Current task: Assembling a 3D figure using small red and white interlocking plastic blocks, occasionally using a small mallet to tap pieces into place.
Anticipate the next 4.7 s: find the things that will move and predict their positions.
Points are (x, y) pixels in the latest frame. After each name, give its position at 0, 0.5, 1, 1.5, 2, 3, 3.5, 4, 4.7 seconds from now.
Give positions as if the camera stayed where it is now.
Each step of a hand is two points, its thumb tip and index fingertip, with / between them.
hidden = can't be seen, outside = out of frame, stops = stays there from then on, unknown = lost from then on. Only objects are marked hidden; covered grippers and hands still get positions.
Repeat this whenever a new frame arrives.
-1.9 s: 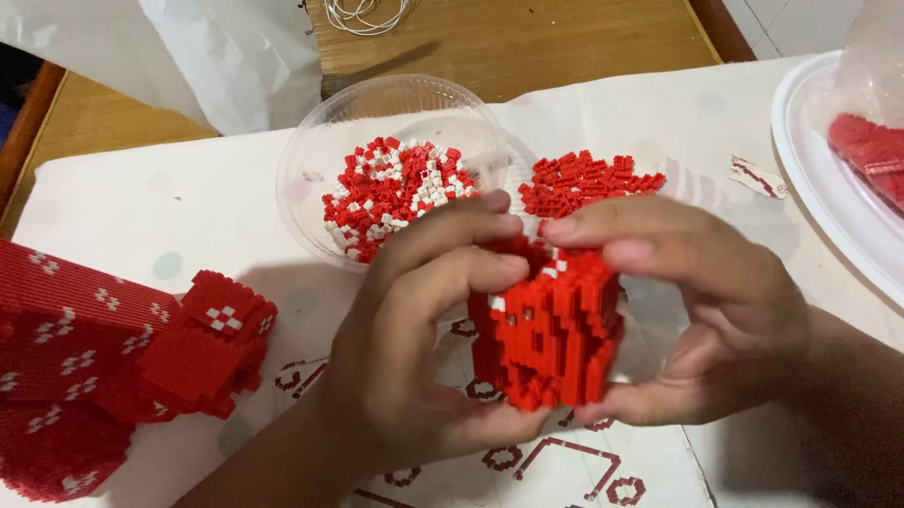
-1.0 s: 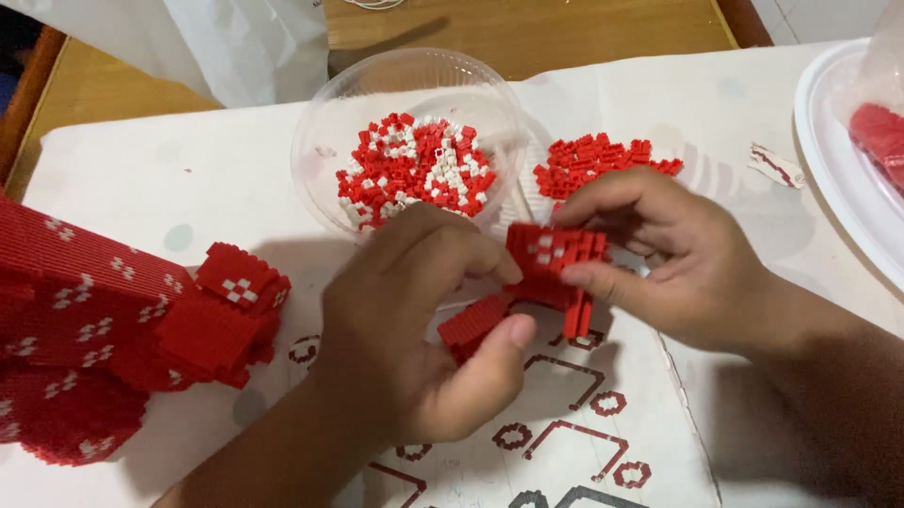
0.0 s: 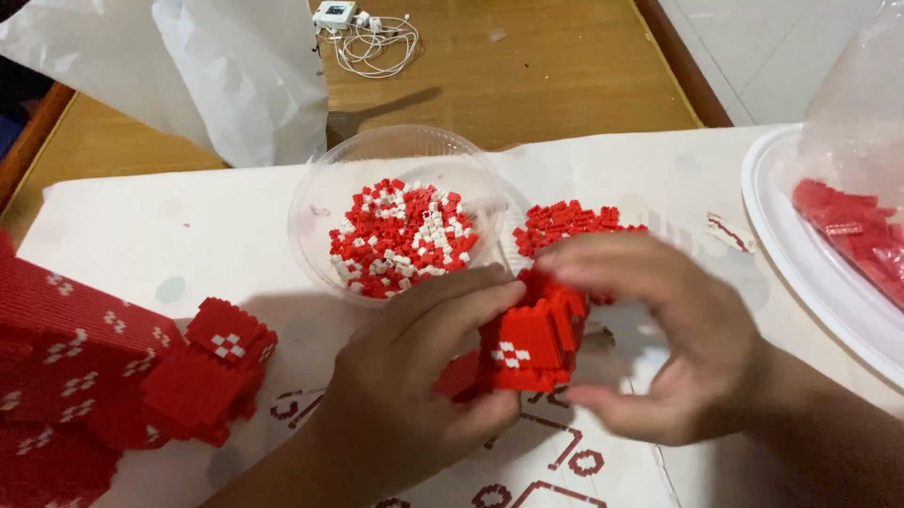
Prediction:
red block section with white flower pattern: (531, 336) (539, 374) (570, 374) (570, 370) (471, 322) (451, 303) (470, 356) (462, 359) (472, 323)
plain red block section: (459, 375) (459, 375) (459, 375) (459, 375) (459, 375) (600, 265) (566, 350) (547, 354) (539, 358)
left hand: (503, 366)/(508, 286) (555, 423)/(527, 323) (549, 411)/(533, 308) (545, 398)/(534, 316) (513, 398)/(464, 303) (467, 331)/(452, 255) (520, 429)/(487, 298) (541, 445)/(475, 299) (491, 362)/(496, 294)
right hand: (575, 390)/(567, 270) (594, 418)/(571, 302) (601, 396)/(597, 308) (649, 375)/(599, 265) (658, 325)/(608, 198) (672, 264)/(578, 220) (622, 395)/(609, 365) (609, 378)/(576, 369) (579, 394)/(523, 286)

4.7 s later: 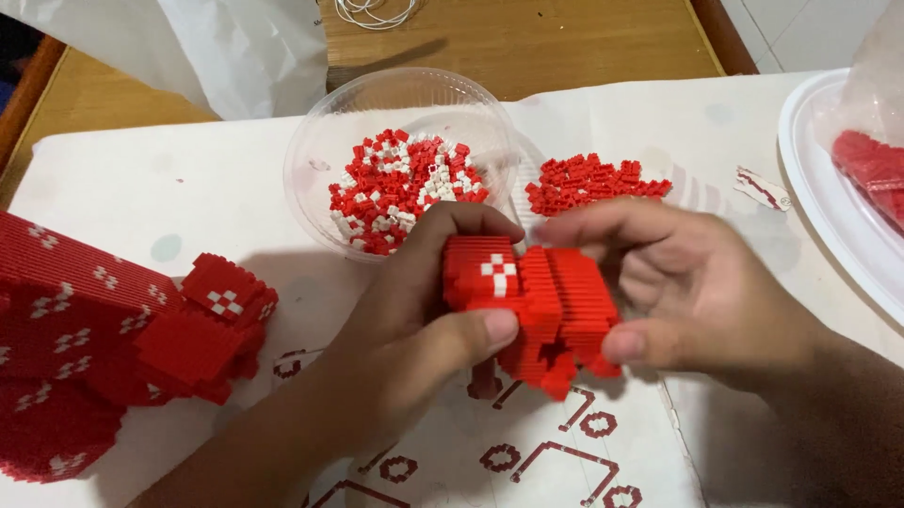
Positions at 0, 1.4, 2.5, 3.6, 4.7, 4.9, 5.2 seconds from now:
red block section with white flower pattern: (487, 279) (507, 339) (521, 368) (554, 329) (527, 315) (538, 342) (567, 322)
plain red block section: (568, 313) (601, 347) (610, 360) (637, 324) (503, 415) (519, 444) (529, 419)
left hand: (509, 320)/(514, 249) (548, 420)/(540, 282) (574, 435)/(544, 308) (589, 394)/(546, 206) (518, 330)/(559, 283) (525, 363)/(588, 257) (542, 354)/(524, 281)
right hand: (605, 354)/(543, 241) (682, 399)/(593, 268) (648, 449)/(581, 282) (662, 219)/(532, 228) (566, 378)/(512, 247) (596, 423)/(527, 280) (580, 388)/(538, 252)

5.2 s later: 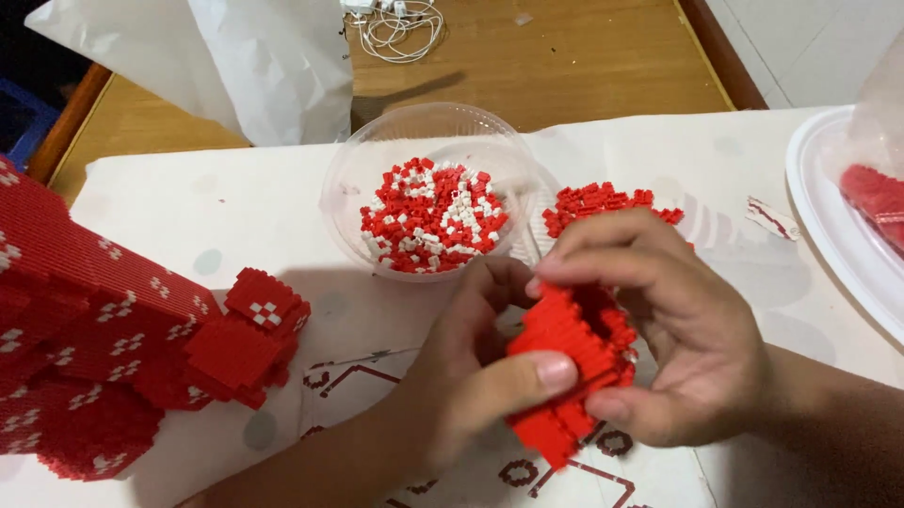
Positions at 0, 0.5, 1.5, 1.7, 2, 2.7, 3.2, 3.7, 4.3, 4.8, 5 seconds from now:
red block section with white flower pattern: (582, 339) (622, 393) (630, 406) (607, 411) (591, 395) (566, 336) (571, 340) (556, 337) (552, 392) (499, 410) (499, 411)
plain red block section: (551, 419) (528, 338) (557, 350) (538, 346) (526, 315) (498, 283) (504, 284) (495, 289) (530, 357) (471, 378) (468, 388)
left hand: (559, 367)/(541, 300) (594, 481)/(534, 245) (607, 479)/(567, 293) (572, 467)/(548, 292) (550, 432)/(543, 274) (594, 424)/(517, 221) (601, 404)/(517, 210) (599, 390)/(514, 215) (544, 412)/(581, 373) (476, 468)/(531, 377) (474, 469)/(533, 380)
right hand: (595, 400)/(555, 273) (819, 464)/(692, 380) (834, 474)/(641, 352) (679, 489)/(611, 360) (630, 458)/(565, 377) (616, 372)/(583, 326) (623, 377)/(602, 338) (610, 369)/(595, 335) (756, 345)/(765, 315) (742, 378)/(742, 367) (581, 312)/(625, 337)

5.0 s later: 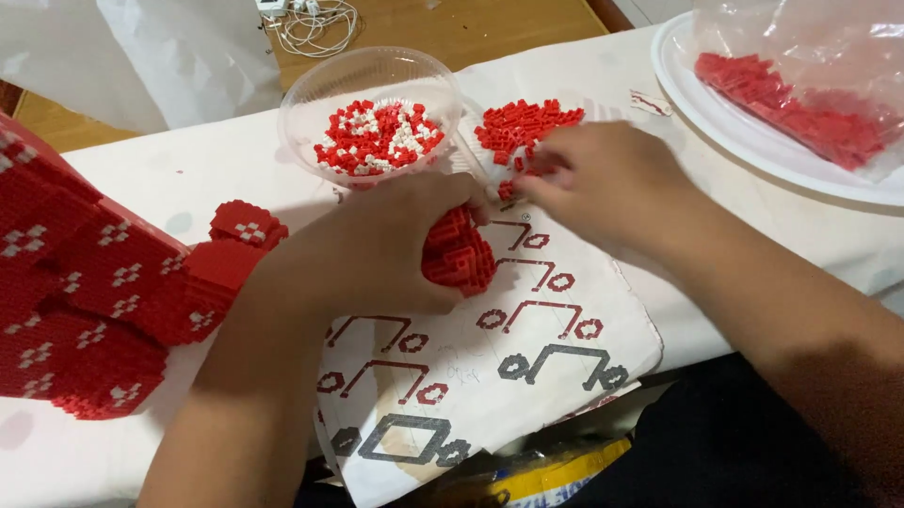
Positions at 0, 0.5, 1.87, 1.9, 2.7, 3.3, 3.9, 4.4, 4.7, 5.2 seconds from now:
red block section with white flower pattern: (463, 255) (464, 257) (473, 261) (475, 263) (473, 259) (479, 259) (514, 167) (501, 166) (514, 173) (534, 157)
plain red block section: (435, 243) (441, 245) hidden hidden hidden hidden (436, 181) (430, 185) (437, 195) (450, 206)
small white mallet: (473, 158) (490, 132) (566, 286) (572, 286) (558, 302) (577, 285) (645, 144) stops
left hand: (452, 300)/(486, 230) (460, 303)/(472, 239) (470, 305)/(508, 225) (470, 306)/(508, 225) (476, 303)/(501, 237) (475, 304)/(500, 236) (501, 200)/(479, 115) (494, 208)/(465, 125) (516, 220)/(471, 131) (547, 239)/(471, 114)
right hand: (516, 182)/(554, 196) (530, 153)/(547, 146) (630, 339)/(625, 330) (632, 340)/(627, 328) (628, 352)/(624, 335) (651, 326)/(637, 314) (657, 176)/(691, 129) (492, 259)/(489, 64) (515, 252)/(501, 82) (629, 261)/(553, 67)

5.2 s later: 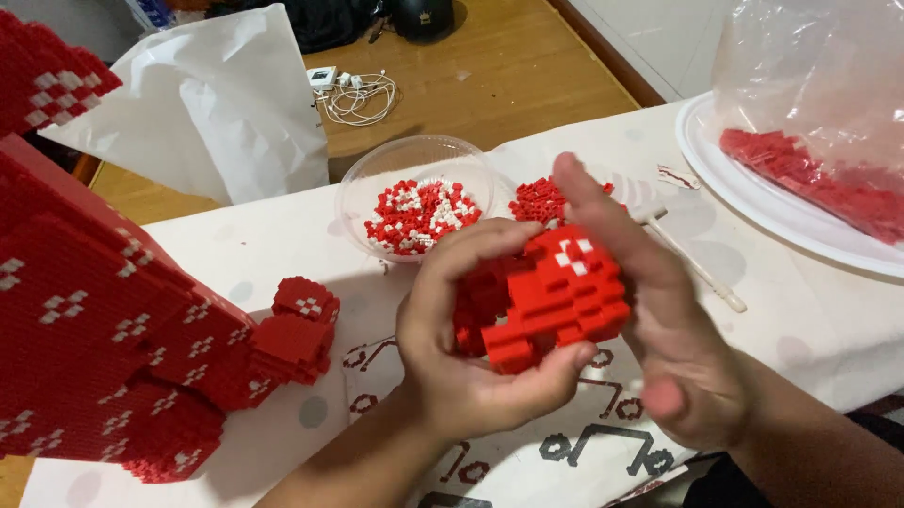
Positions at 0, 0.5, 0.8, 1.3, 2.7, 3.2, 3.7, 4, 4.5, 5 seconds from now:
red block section with white flower pattern: (572, 282) (623, 362) (622, 392) (650, 259) (576, 294) (583, 300) (544, 283) (442, 221) (441, 230) (493, 263)
plain red block section: (497, 322) (540, 387) (542, 417) (570, 270) (597, 364) (611, 366) (554, 330) (496, 248) hidden hidden
left hand: (584, 346)/(514, 234) (612, 481)/(515, 317) (570, 504)/(545, 382) (586, 322)/(550, 225) (470, 239)/(573, 274) (597, 372)/(587, 258) (584, 358)/(573, 233) (497, 264)/(453, 188) (509, 249)/(454, 194) (558, 299)/(515, 268)
right hand: (665, 401)/(588, 212) (610, 394)/(588, 349) (611, 427)/(585, 386) (645, 257)/(623, 207) (602, 393)/(598, 278) (609, 390)/(626, 290) (602, 373)/(600, 249) (639, 259)/(625, 233) (591, 239)/(579, 224) (593, 242)/(591, 236)

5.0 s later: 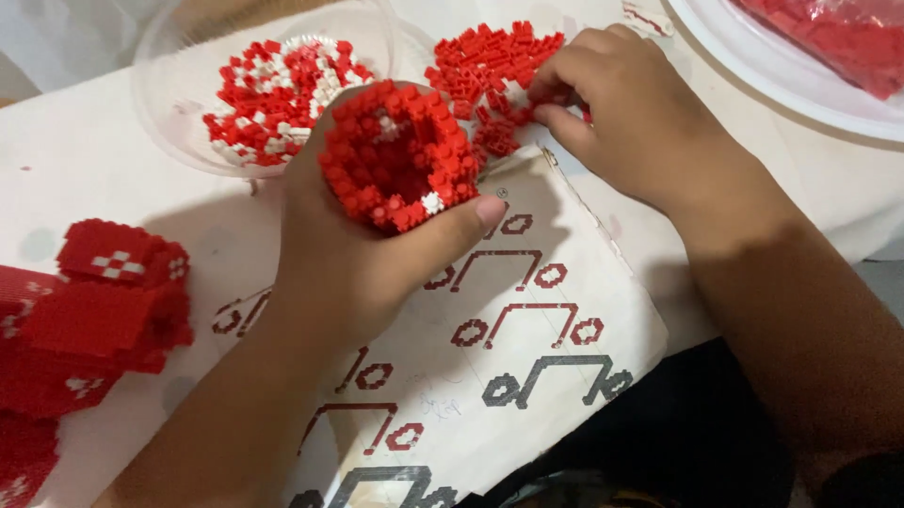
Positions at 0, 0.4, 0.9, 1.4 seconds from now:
red block section with white flower pattern: (397, 157) (424, 180) (412, 171) (401, 171)
tiny red block: hidden (544, 93) (581, 172) (580, 171)
left hand: (498, 203)/(432, 162) (516, 233)/(437, 219) (512, 228)/(475, 122) (499, 225)/(470, 136)
right hand: (540, 114)/(538, 105) (559, 100)/(558, 89) (591, 177)/(588, 182) (591, 175)/(580, 178)

